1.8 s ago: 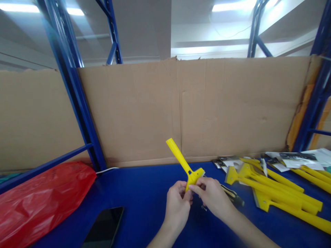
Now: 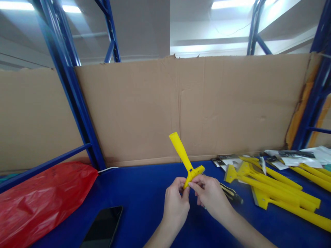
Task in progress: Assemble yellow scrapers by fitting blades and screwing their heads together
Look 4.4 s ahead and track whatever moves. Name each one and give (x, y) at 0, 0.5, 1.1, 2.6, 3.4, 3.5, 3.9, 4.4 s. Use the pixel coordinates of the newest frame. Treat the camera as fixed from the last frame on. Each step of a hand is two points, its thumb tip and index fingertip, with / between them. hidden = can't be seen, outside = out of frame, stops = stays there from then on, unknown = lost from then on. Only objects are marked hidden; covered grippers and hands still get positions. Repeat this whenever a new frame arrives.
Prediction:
yellow scraper: (184, 157) (179, 159) (176, 160) (174, 162) (175, 161) (174, 160) (171, 161) (169, 160)
yellow and black screwdriver: (227, 191) (227, 191) (227, 191) (207, 193) (207, 195) (206, 193) (207, 189) (205, 187)
left hand: (190, 185)/(192, 186) (193, 184)/(191, 186) (193, 184)/(191, 184) (180, 185)/(181, 184) (178, 185)/(180, 183) (177, 185)/(179, 183) (177, 184)/(179, 182) (179, 181)/(177, 181)
right hand: (190, 182)/(190, 189) (190, 184)/(190, 189) (189, 182)/(192, 177) (210, 194)/(200, 189) (218, 201)/(204, 191) (215, 198)/(204, 191) (213, 189)/(212, 177) (215, 183)/(212, 177)

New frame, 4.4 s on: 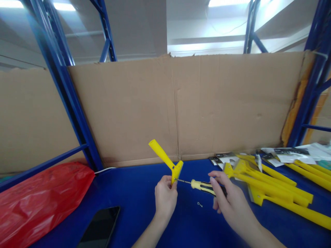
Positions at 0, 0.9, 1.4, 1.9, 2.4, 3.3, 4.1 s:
right hand: (211, 181)/(208, 176) (211, 184)/(207, 170) (213, 183)/(208, 170) (212, 184)/(210, 169) (212, 184)/(211, 165) (212, 183)/(212, 163) (214, 179)/(214, 164)

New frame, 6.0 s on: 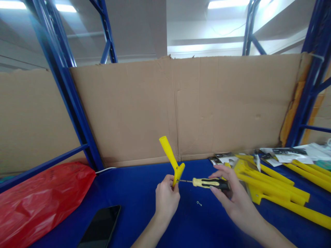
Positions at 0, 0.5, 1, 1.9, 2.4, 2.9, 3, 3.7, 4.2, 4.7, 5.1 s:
yellow scraper: (172, 158) (170, 157) (171, 158) (170, 154) (207, 180) (225, 205) (222, 204) (209, 193) (207, 198) (205, 204) (207, 207)
yellow and black screwdriver: (202, 183) (201, 184) (203, 183) (201, 196) (204, 172) hidden hidden hidden (223, 179) stops
left hand: (175, 183)/(177, 181) (173, 182)/(175, 180) (174, 183)/(177, 181) (173, 180)/(176, 177) (175, 183)/(180, 182) (187, 188)/(185, 177) (193, 196)/(193, 192) (194, 204)/(196, 199) (190, 189)/(191, 190) (185, 177)/(183, 177) (188, 179)/(181, 175)
right hand: (214, 183)/(213, 166) (211, 187)/(205, 174) (212, 186)/(206, 172) (203, 201)/(199, 200) (219, 182)/(218, 183) (206, 181)/(208, 183) (205, 181)/(206, 182) (195, 174)/(194, 171) (191, 181)/(190, 181) (187, 188)/(185, 192) (187, 194)/(190, 199)

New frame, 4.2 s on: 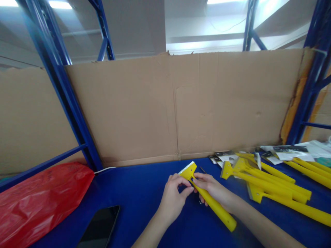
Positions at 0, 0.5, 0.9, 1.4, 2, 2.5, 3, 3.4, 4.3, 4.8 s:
yellow scraper: (207, 197) (205, 203) (207, 206) (212, 202) (167, 158) (174, 160) (167, 160) (178, 162) stops
small metal screw: hidden hidden hidden hidden hidden (197, 189) (194, 184) (191, 180) (189, 182) hidden
left hand: (190, 188)/(191, 189) (185, 176)/(183, 177) (188, 178)/(181, 174) (184, 188)/(194, 175) (180, 177)/(179, 172) (187, 183)/(186, 177) (179, 179)/(179, 174) (186, 186)/(189, 180) (193, 187)/(192, 183) (194, 186)/(193, 182)
right hand: (191, 180)/(189, 180) (187, 187)/(185, 191) (187, 193)/(190, 198) (192, 187)/(192, 191) (198, 203)/(198, 201) (197, 186)/(196, 193) (190, 195)/(189, 198) (193, 178)/(192, 183) (192, 179)/(192, 185) (193, 177)/(193, 177)

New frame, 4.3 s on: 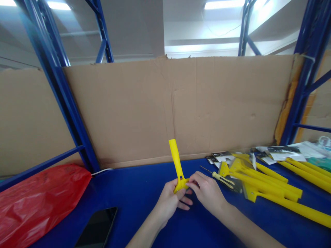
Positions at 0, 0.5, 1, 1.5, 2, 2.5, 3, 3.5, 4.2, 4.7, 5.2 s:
yellow scraper: (177, 163) (178, 162) (178, 163) (175, 169) (175, 171) (166, 168) (161, 165) (165, 162) stops
yellow and black screwdriver: (219, 178) (219, 178) (219, 178) (219, 178) (219, 178) (218, 176) (211, 179) (204, 188) (202, 186) (203, 183) (203, 183)
small metal screw: (187, 183) hidden hidden hidden hidden (183, 181) (175, 177) (178, 178) stops
left hand: (190, 187)/(190, 184) (191, 186)/(191, 182) (191, 189)/(191, 184) (196, 193)/(194, 190) (194, 197)/(193, 190) (182, 187)/(179, 181) (174, 182)/(173, 177) (175, 182)/(176, 178) (174, 180)/(174, 178) (175, 183)/(175, 178) (175, 183)/(174, 179)
right hand: (189, 180)/(189, 185) (190, 178)/(191, 178) (189, 181)/(188, 186) (189, 189)/(189, 188) (190, 190)/(187, 190) (212, 173)/(209, 169) (214, 182)/(209, 178) (208, 191)/(201, 188) (207, 188)/(202, 178) (207, 180)/(210, 171) (211, 175)/(209, 173)

